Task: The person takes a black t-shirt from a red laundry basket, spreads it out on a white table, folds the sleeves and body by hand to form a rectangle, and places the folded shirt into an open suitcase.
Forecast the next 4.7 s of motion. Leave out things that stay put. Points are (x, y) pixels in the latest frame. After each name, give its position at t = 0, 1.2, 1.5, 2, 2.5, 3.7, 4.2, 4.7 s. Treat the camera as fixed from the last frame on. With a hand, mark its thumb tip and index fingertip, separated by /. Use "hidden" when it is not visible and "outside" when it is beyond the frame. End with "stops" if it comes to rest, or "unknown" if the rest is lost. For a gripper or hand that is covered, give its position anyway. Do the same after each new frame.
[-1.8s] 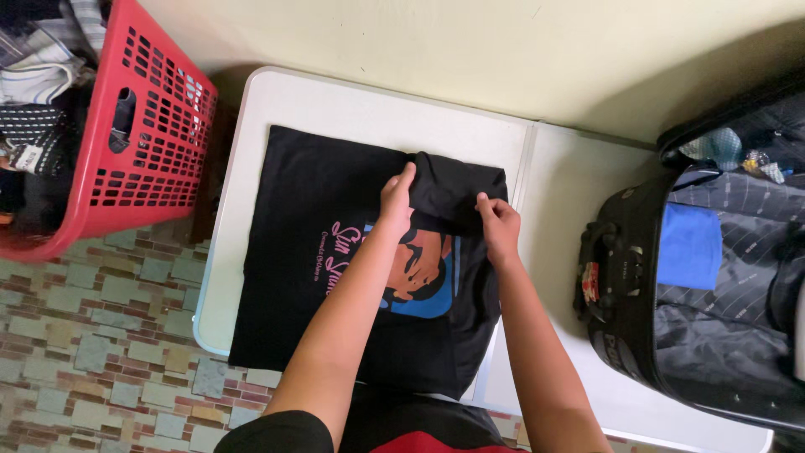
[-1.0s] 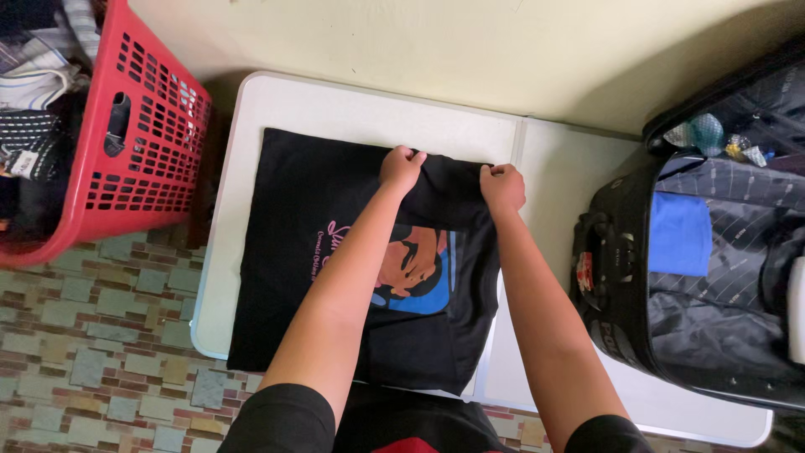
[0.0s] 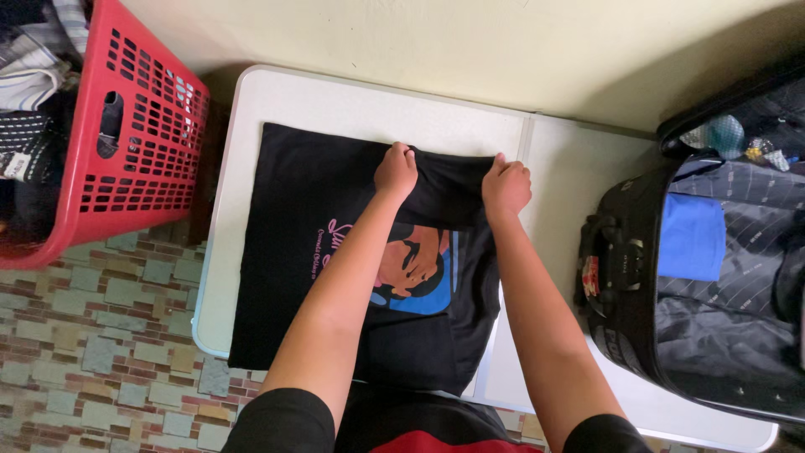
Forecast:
left hand: (410, 152)/(406, 150) (412, 152)/(416, 146) (417, 154)/(419, 135) (439, 178)/(428, 140) (443, 180)/(426, 138) (423, 226)/(432, 214) (425, 172)/(423, 141) (411, 154)/(407, 128)
right hand: (499, 157)/(504, 171) (501, 160)/(494, 159) (485, 162)/(488, 155) (492, 167)/(501, 154) (500, 173)/(505, 161) (490, 179)/(502, 157) (467, 181)/(475, 152) (470, 181)/(493, 154)

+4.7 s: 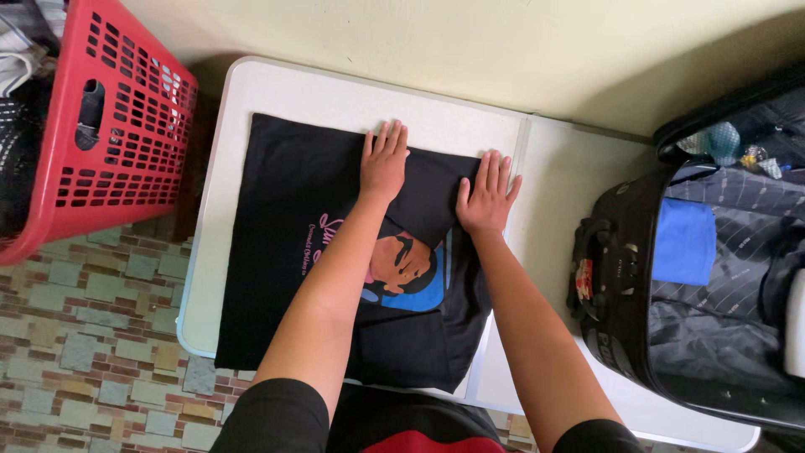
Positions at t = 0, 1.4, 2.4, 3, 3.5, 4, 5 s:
left hand: (408, 153)/(403, 127) (399, 312)/(395, 281) (374, 330)/(363, 318) (365, 320)/(362, 308) (367, 321)/(362, 306) (367, 318)/(356, 302) (353, 376)/(367, 368)
right hand: (466, 181)/(490, 154) (415, 294)/(423, 267) (442, 333)/(453, 332) (442, 352)/(444, 347) (441, 347)/(447, 333) (423, 337)/(431, 320) (418, 386)/(416, 359)

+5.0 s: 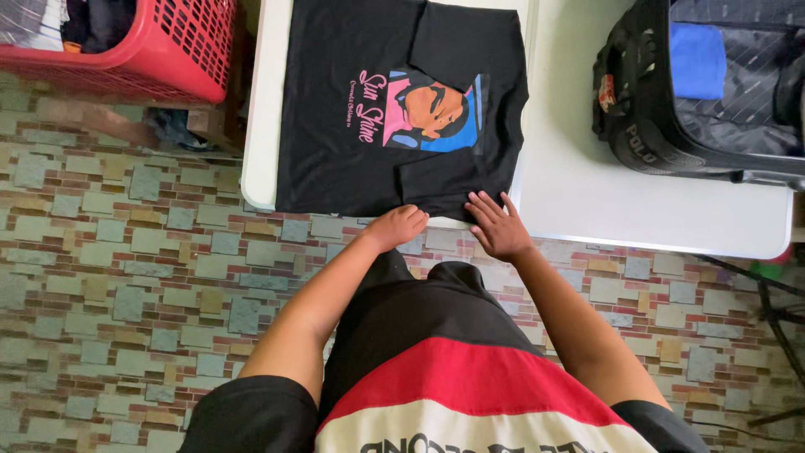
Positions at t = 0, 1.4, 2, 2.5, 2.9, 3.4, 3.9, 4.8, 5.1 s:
black printed t-shirt: (401, 107) (398, 111) (396, 114) (398, 121) (406, 123) stops
left hand: (412, 228)/(425, 216) (402, 176)/(390, 174) (426, 228)/(431, 193) (424, 227)/(430, 207) (430, 216)/(423, 174) (439, 216)/(444, 185) (409, 183)/(406, 174) (434, 228)/(438, 190) (430, 230)/(431, 194)
right hand: (473, 227)/(468, 203) (459, 166)/(468, 161) (449, 210)/(450, 184) (448, 212)/(449, 185) (450, 213)/(453, 183) (458, 201)/(462, 170) (464, 153)/(473, 142) (454, 205)/(456, 177) (462, 214)/(462, 185)

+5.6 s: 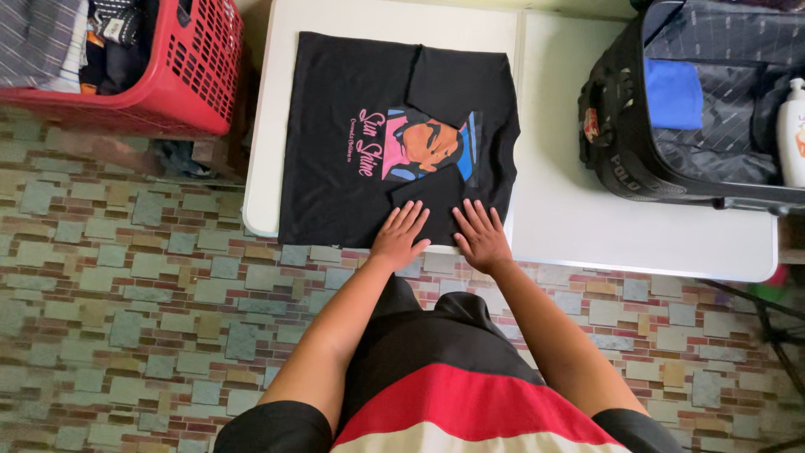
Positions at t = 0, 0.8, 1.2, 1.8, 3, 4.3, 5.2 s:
left hand: (427, 242)/(425, 210) (402, 230)/(393, 197) (387, 206)/(379, 175) (359, 182)/(336, 153) (370, 197)/(364, 169) (430, 251)/(428, 242) (361, 226)/(365, 223)
right hand: (457, 237)/(457, 211) (455, 232)/(459, 203) (448, 214)/(459, 189) (439, 217)/(453, 189) (447, 210)/(456, 182) (486, 253)/(478, 236) (491, 242)/(481, 231)

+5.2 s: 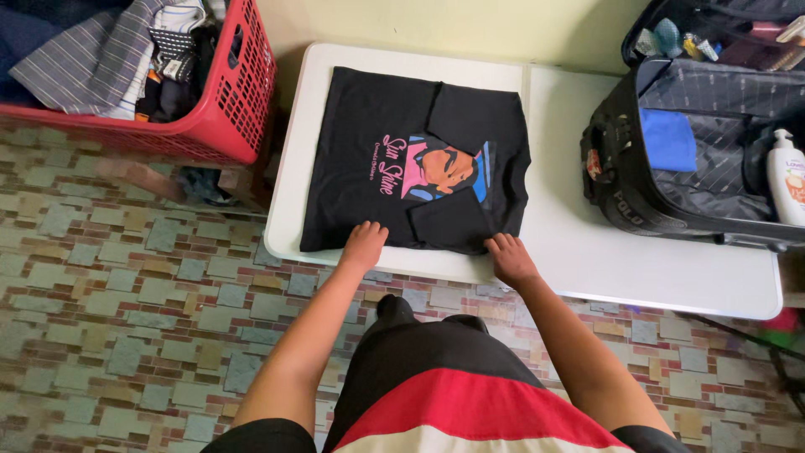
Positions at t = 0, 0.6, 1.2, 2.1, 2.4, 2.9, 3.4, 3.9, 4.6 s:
black printed t-shirt: (419, 166) (426, 155) (422, 142) (424, 107) (428, 105) (425, 104) (423, 120) (427, 152) (426, 132)
left hand: (375, 240)/(378, 237) (373, 221)/(366, 219) (374, 176)/(364, 176) (362, 83)/(352, 84) (367, 62)/(355, 60) (360, 70)/(360, 45) (387, 128)/(369, 106) (384, 164)/(369, 141) (334, 162)/(327, 163)
right hand: (497, 255)/(487, 244) (490, 247)/(482, 234) (484, 196)/(486, 193) (490, 97)/(505, 100) (495, 75)/(511, 80) (495, 69)/(506, 64) (460, 124)/(470, 104) (476, 157)/(487, 137) (362, 94)/(363, 91)

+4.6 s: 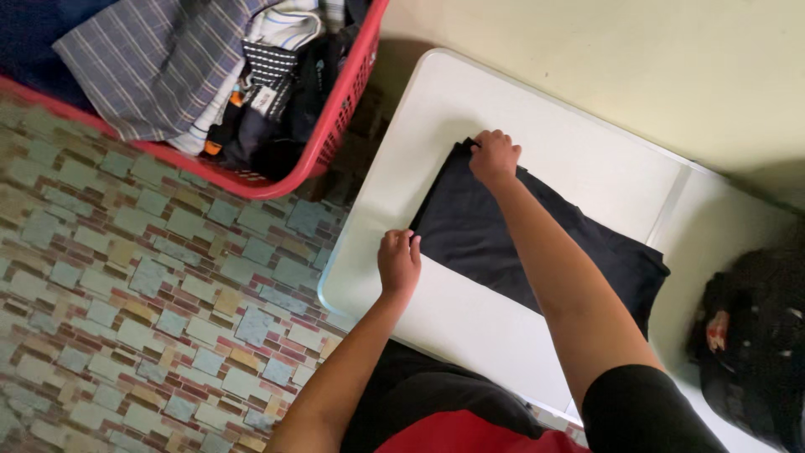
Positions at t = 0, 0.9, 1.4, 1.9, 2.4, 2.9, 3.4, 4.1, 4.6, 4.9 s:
black printed t-shirt: (538, 240) (530, 243) (531, 244) (525, 242) (520, 244) (522, 253) (520, 254) stops
left hand: (418, 237)/(409, 233) (402, 251)/(398, 248) (404, 249)/(397, 245) (396, 250)/(390, 251) (392, 252)/(382, 249) (466, 257)/(466, 219) (493, 250)/(495, 209) (520, 249)/(527, 215) (496, 271)/(502, 238) (490, 267)/(498, 237)
right hand: (475, 147)/(477, 141) (453, 153)/(451, 148) (445, 159)/(441, 153) (443, 151)/(442, 145) (444, 149)/(445, 146) (537, 243)/(560, 224) (544, 251)/(569, 228) (567, 268)/(593, 247) (559, 289)/(580, 265) (560, 291)/(582, 267)

